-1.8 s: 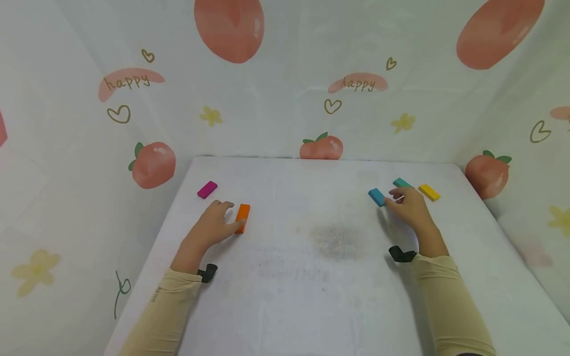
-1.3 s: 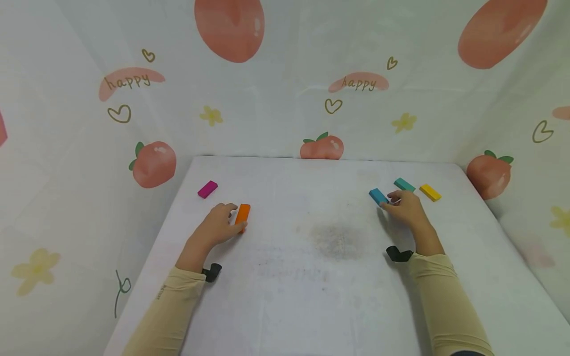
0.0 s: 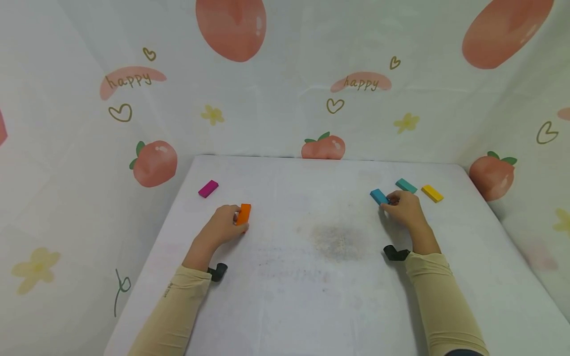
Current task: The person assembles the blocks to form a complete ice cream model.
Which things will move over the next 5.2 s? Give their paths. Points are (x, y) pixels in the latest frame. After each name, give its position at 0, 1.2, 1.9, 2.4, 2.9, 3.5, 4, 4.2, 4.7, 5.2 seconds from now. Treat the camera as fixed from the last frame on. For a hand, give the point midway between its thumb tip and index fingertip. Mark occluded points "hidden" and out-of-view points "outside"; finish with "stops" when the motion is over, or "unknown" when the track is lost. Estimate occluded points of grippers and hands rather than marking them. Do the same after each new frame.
orange block: (244, 218) (260, 219) (272, 222) (280, 224) (288, 228) (295, 233) stops
blue block: (379, 198) (370, 195) (356, 195) (347, 196) (340, 196) (336, 197) (334, 198) (332, 198) (326, 200) (322, 202)
left hand: (241, 221) (257, 225) (270, 229) (279, 232) (287, 240) (293, 246) (293, 233) (294, 216) (317, 198) (316, 200)
right hand: (385, 202) (374, 200) (360, 199) (351, 199) (344, 199) (340, 199) (338, 200) (337, 200) (331, 203) (325, 205)

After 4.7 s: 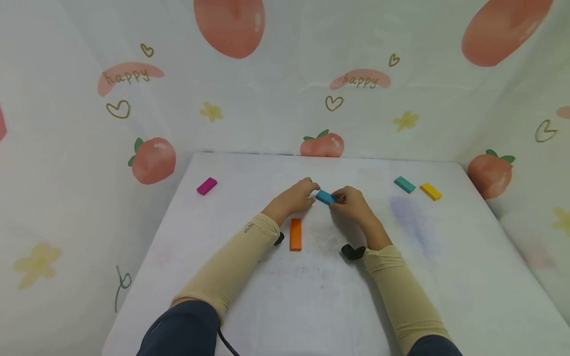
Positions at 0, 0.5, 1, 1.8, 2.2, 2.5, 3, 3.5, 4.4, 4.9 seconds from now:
blue block: (325, 198) (321, 200) (313, 203) (297, 211) stops
left hand: (315, 196) (315, 198) (306, 201) (289, 210) (287, 214) stops
right hand: (330, 201) (324, 203) (316, 205) (300, 212) (298, 214) (298, 214) (299, 216) (300, 216) (362, 184) (402, 180)

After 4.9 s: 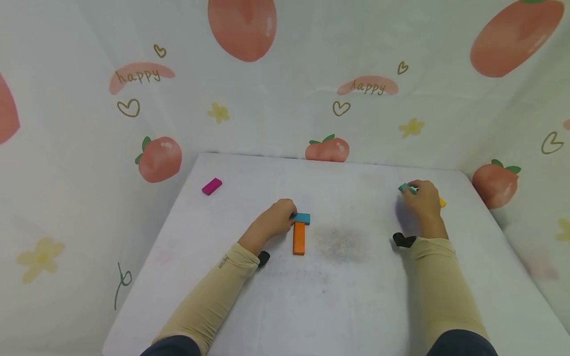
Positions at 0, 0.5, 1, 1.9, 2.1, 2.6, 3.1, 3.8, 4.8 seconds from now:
teal block: (408, 189) (408, 190) (407, 190) (377, 185) (369, 183) (350, 185) (334, 189) (317, 196) (305, 204)
right hand: (407, 186) (415, 192) (413, 192) (380, 186) (373, 185) (352, 185) (336, 190) (319, 196) (308, 204)

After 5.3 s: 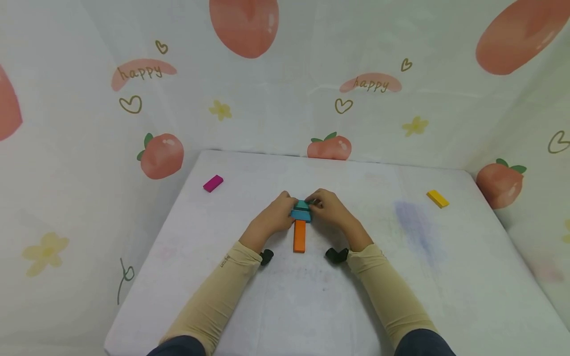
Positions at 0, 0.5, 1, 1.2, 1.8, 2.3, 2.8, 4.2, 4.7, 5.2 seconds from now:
right hand: (305, 205) (304, 206) (303, 207) (304, 207) (304, 208) (304, 209) (328, 195) (444, 200) (447, 204) (447, 206)

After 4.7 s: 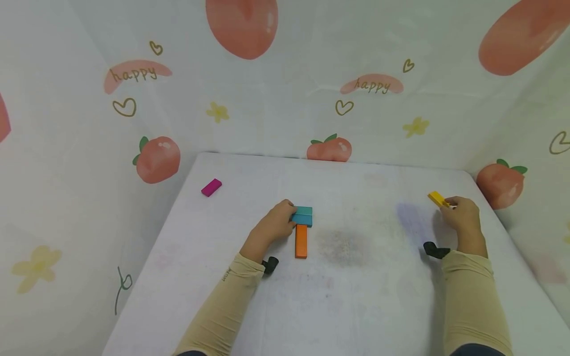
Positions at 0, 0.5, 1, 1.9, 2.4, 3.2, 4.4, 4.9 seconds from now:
yellow block: (438, 200) (438, 200) (432, 199) (406, 193) (386, 189) (355, 185) (314, 191) (303, 198)
right hand: (449, 206) (449, 207) (442, 206) (412, 198) (393, 194) (361, 189) (318, 195) (308, 200)

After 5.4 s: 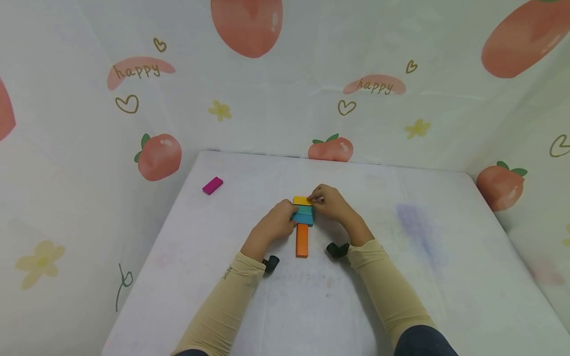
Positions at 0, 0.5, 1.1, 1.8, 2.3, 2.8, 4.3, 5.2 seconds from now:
magenta block: (213, 186) (213, 186) (213, 186) (213, 186) (213, 186) (213, 186) (220, 186) (247, 187)
left hand: (296, 218) (296, 217) (296, 217) (295, 216) (291, 215) (251, 195) (210, 190) (237, 190)
right hand: (308, 202) (307, 205) (307, 214) stops

